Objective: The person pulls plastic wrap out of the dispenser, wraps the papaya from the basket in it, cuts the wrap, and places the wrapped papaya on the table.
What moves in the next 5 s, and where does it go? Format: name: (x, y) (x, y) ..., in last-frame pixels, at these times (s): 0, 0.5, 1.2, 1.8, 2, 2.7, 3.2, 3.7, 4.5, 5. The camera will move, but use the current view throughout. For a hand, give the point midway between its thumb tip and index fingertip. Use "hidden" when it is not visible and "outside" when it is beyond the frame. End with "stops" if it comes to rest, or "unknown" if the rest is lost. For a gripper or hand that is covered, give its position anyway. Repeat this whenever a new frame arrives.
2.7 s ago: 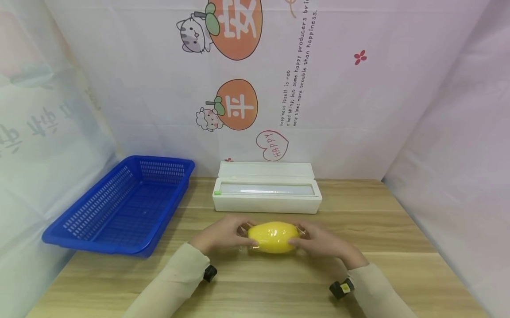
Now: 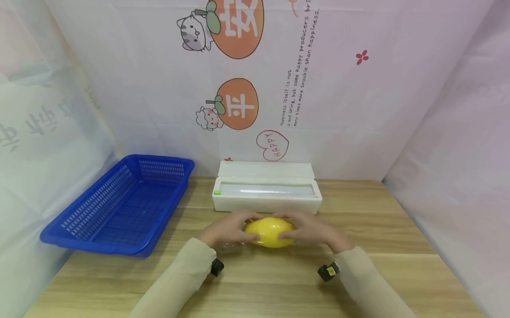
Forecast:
left hand: (268, 228) (267, 229) (268, 229) (272, 241) (271, 240) (268, 235) (272, 252) (278, 257) (277, 249) (277, 248)
right hand: (280, 226) (283, 228) (283, 230) (281, 227) (282, 227) (282, 226) (282, 225) (283, 224) (286, 238) (280, 233)

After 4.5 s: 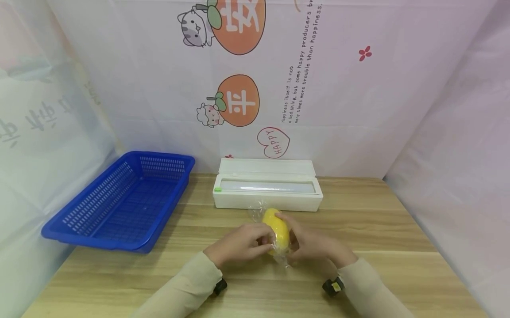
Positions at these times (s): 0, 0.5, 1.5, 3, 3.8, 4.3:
left hand: (278, 247) (277, 245) (282, 235) (280, 235) (269, 224) (273, 221)
right hand: (286, 236) (281, 231) (283, 224) (282, 229) (281, 223) (283, 225)

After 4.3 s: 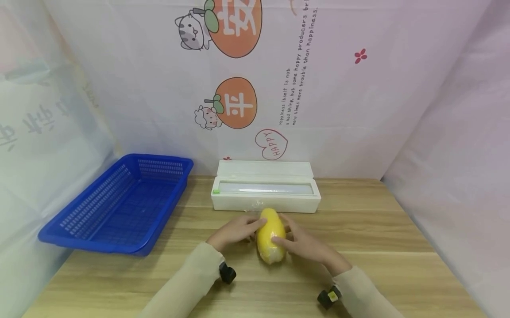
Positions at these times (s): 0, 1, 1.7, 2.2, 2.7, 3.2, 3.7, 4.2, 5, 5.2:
left hand: (271, 223) (277, 218) (277, 211) (276, 213) (276, 217) (277, 220) (273, 218) (273, 220) (276, 231) (274, 230)
right hand: (281, 226) (278, 228) (278, 228) (284, 224) (280, 221) (278, 223) (288, 213) (280, 237) stops

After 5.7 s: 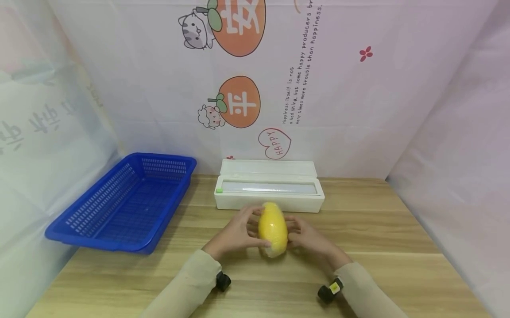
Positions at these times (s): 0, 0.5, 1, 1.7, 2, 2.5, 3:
left hand: (273, 225) (270, 225) (269, 227) (271, 233) (270, 238) (264, 232) (262, 230)

